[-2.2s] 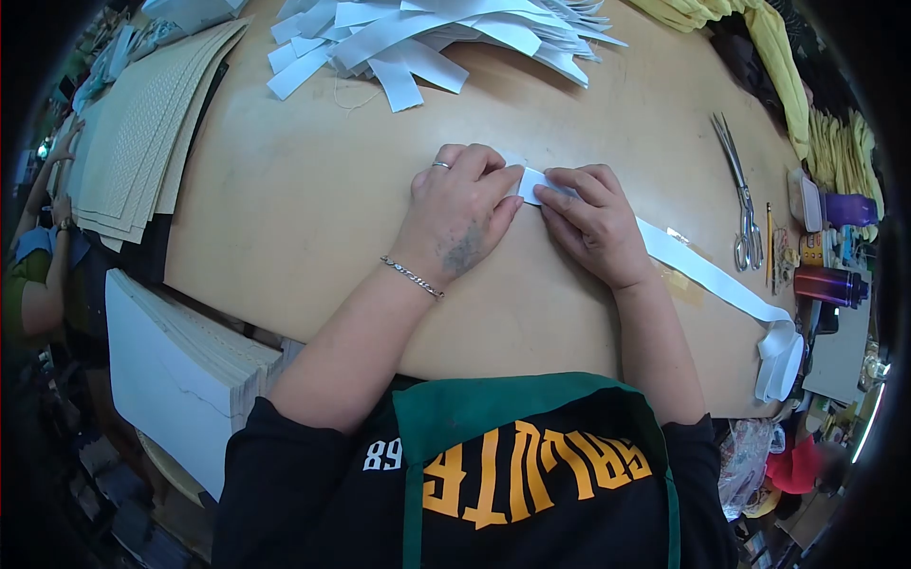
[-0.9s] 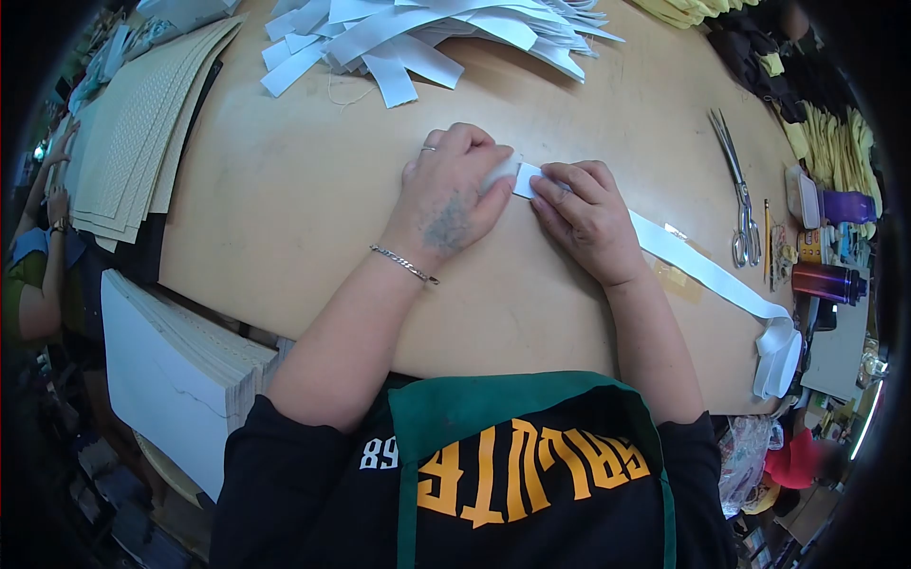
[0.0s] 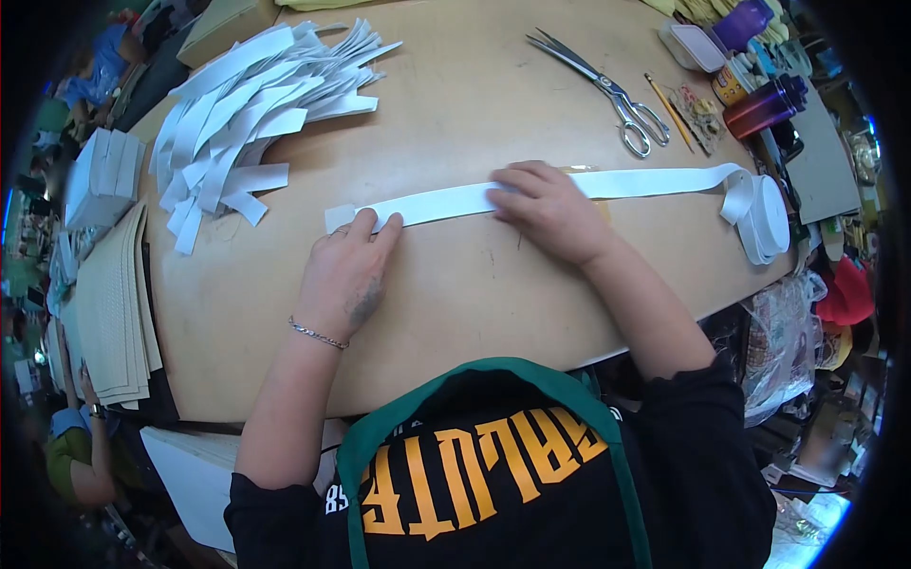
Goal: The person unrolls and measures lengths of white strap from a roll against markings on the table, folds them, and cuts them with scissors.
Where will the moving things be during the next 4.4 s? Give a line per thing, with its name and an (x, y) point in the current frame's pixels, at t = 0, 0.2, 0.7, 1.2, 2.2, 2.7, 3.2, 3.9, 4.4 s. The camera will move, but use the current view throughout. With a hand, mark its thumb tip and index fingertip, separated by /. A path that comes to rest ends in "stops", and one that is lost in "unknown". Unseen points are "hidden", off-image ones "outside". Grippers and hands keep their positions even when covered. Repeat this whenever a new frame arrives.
large metal scissors: (609, 88) (609, 88) (609, 88) (609, 88) (660, 239) (591, 318) (578, 290) (576, 292) (577, 267)
roll of white strap with loose end: (605, 184) (637, 182) (614, 184) (637, 184) (632, 185) (629, 186) hidden hidden hidden
left hand: (371, 249)/(391, 222) (375, 247)/(394, 222) (399, 209)/(411, 191) (497, 175)/(470, 128) unknown
right hand: (503, 215)/(499, 198) (559, 211)/(553, 189) (499, 263)/(510, 212) (571, 184)/(573, 154) (674, 270)/(647, 293) (599, 375)/(599, 399) (585, 334)/(582, 370) (563, 335)/(566, 369) (584, 300)/(592, 356)

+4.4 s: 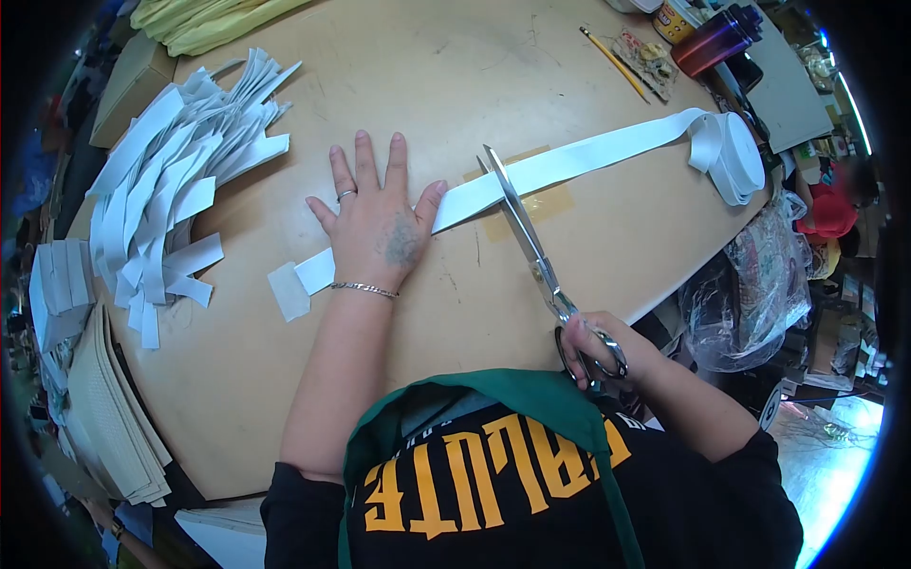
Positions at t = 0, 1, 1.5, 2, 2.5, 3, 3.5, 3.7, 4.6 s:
large metal scissors: (547, 276) (552, 49) stops
roll of white strap with loose end: hidden (609, 148) (628, 145) (622, 154) (645, 138) (649, 143) (646, 143) (645, 144) (543, 229)
short white strap piece: hidden (443, 210) (437, 212) (392, 262) (163, 155) hidden hidden hidden hidden
right hand: (561, 317)/(580, 363) (589, 90)/(599, 82) (484, 219)/(476, 181) (454, 244)/(447, 208) (525, 190)/(514, 165) (520, 208)/(520, 181) (514, 200)/(516, 179) (511, 203)/(516, 181) (594, 240)/(598, 209)

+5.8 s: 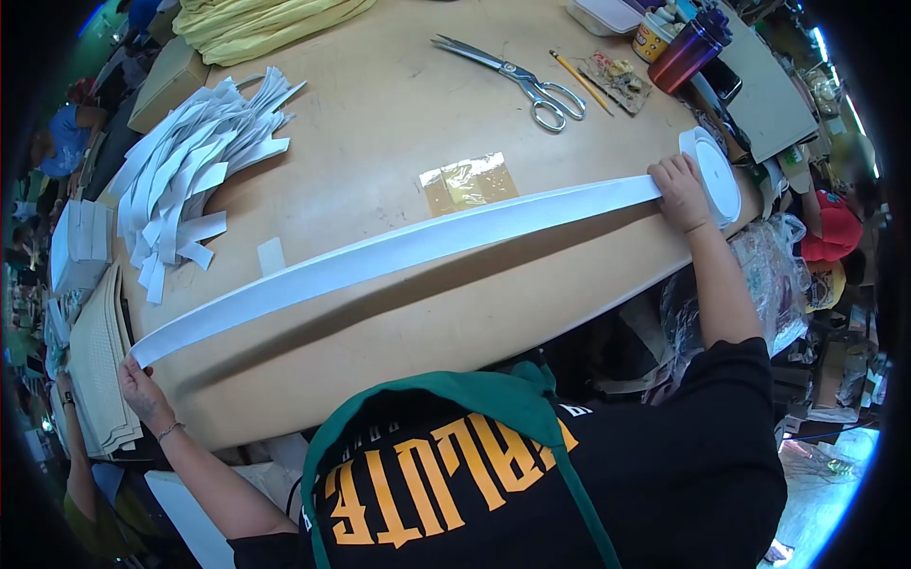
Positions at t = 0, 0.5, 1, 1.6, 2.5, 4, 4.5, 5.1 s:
roll of white strap with loose end: (470, 228) (462, 228) (433, 245) (374, 254) (426, 228) (412, 204) (405, 195) (384, 203)
left hand: (129, 353)/(142, 351) (147, 336)/(160, 337) (114, 394)/(123, 390) (101, 393)/(117, 398) (191, 286)/(208, 300) (297, 258)/(303, 266) (256, 261)/(253, 265) (290, 273)/(275, 252)
right hand: (664, 186)/(653, 172) (697, 184)/(690, 167) (678, 173)/(665, 152) (696, 165)/(685, 135) (684, 215)/(681, 194) (313, 268)/(295, 254) (312, 254)/(298, 248) (309, 257)/(296, 251)

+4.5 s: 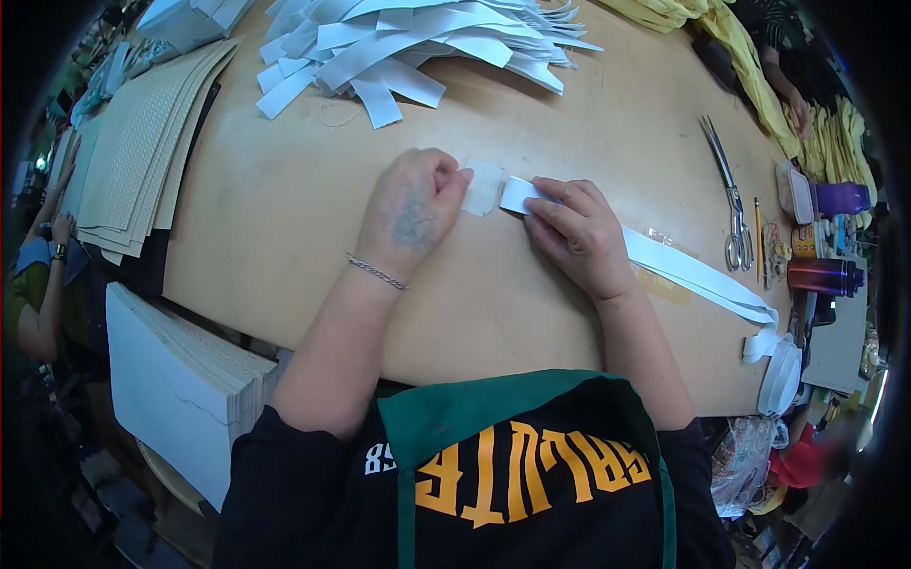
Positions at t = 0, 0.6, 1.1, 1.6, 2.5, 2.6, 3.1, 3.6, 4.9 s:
roll of white strap with loose end: (680, 267) (672, 264) (670, 261) (671, 262) (667, 262) (666, 262) (663, 261) (663, 260) (736, 304)
left hand: (468, 175)/(452, 173) (498, 218)/(497, 184) (487, 216)/(496, 183) (487, 216)/(492, 180) (478, 210)/(467, 204) (479, 209)/(466, 204) (479, 208)/(470, 195) (479, 209)/(474, 192) (511, 227)/(550, 213)
right hand: (536, 221)/(534, 206) (531, 221)/(528, 207) (521, 219)/(519, 198) (521, 217)/(517, 195) (518, 214)/(515, 196) (517, 214)/(513, 196) (517, 212)/(515, 195) (518, 211)/(515, 195) (662, 282)/(666, 273)

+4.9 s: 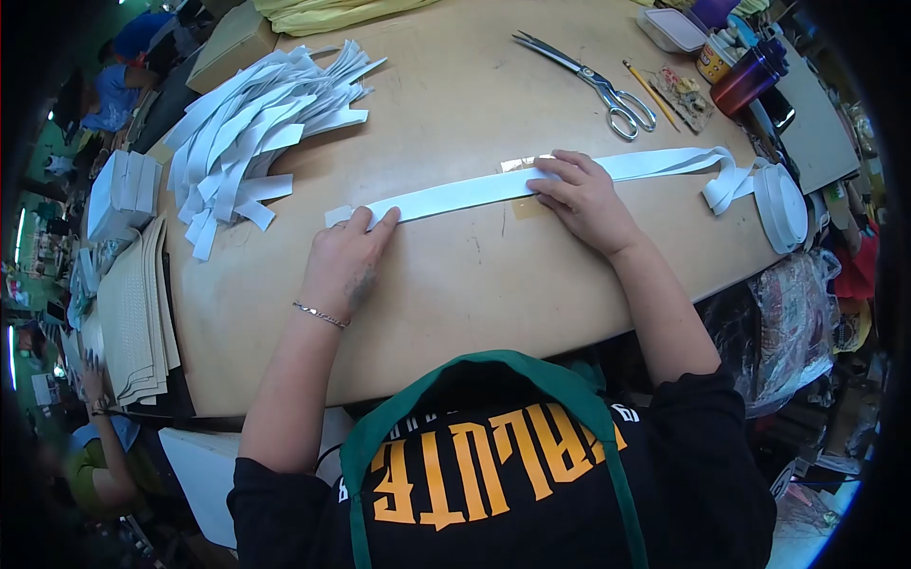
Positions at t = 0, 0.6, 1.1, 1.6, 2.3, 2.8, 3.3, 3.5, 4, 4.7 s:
large metal scissors: (595, 81) (595, 81) (595, 81) (594, 81) (602, 289) (575, 302) (561, 277) (558, 271) (557, 273) (556, 253)
roll of white strap with loose end: (626, 165) (595, 170) (614, 170) (615, 171) (617, 171) (611, 170) (607, 171) (606, 171) hidden hidden
left hand: (367, 243)/(390, 214) (390, 219)/(405, 194) (486, 181)/(467, 140) unknown
right hand: (542, 199)/(539, 189) (474, 244)/(486, 208) (510, 216)/(508, 186) (621, 117)/(627, 111) (608, 350)/(608, 359) (592, 349)/(593, 384) (570, 311)/(573, 355) (562, 308)/(569, 352) (545, 318)/(561, 353) (561, 285)/(576, 340)

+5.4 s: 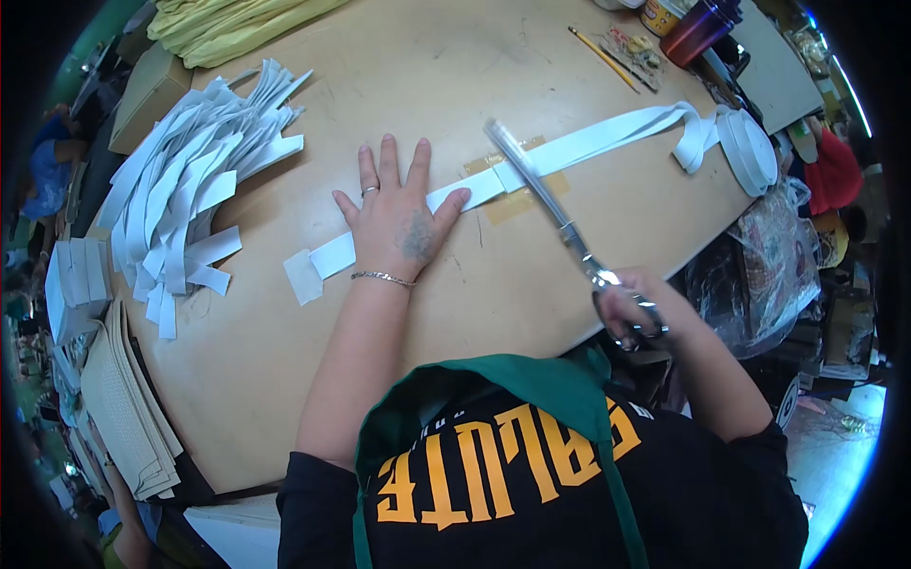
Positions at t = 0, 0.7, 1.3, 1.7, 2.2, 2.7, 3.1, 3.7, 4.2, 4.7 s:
large metal scissors: (574, 239) (549, 49) stops
roll of white strap with loose end: (619, 131) (619, 131) (616, 132) (623, 134) (639, 127) (632, 118) (660, 131) (499, 233) (515, 196) (426, 277)
short white strap piece: (437, 201) (435, 202) (432, 203) (351, 245) (242, 213) (195, 142) hidden hidden hidden hidden
left hand: (461, 195)/(419, 145) (467, 202)/(421, 145) (465, 200)/(419, 144) (462, 196)/(420, 155) (201, 241)/(205, 240) (222, 127)/(191, 105) (530, 195)/(520, 185) (287, 293)/(282, 301) (302, 278)/(297, 284) (313, 301)/(316, 310)
right hand: (597, 288)/(611, 314) (539, 152)/(527, 137) (491, 193)/(488, 172) (484, 199)/(479, 178) (478, 187)/(449, 149) (537, 188)/(529, 164) (530, 197)/(536, 177) (516, 236)/(518, 205) (677, 156)/(685, 152) (342, 327)/(317, 302)

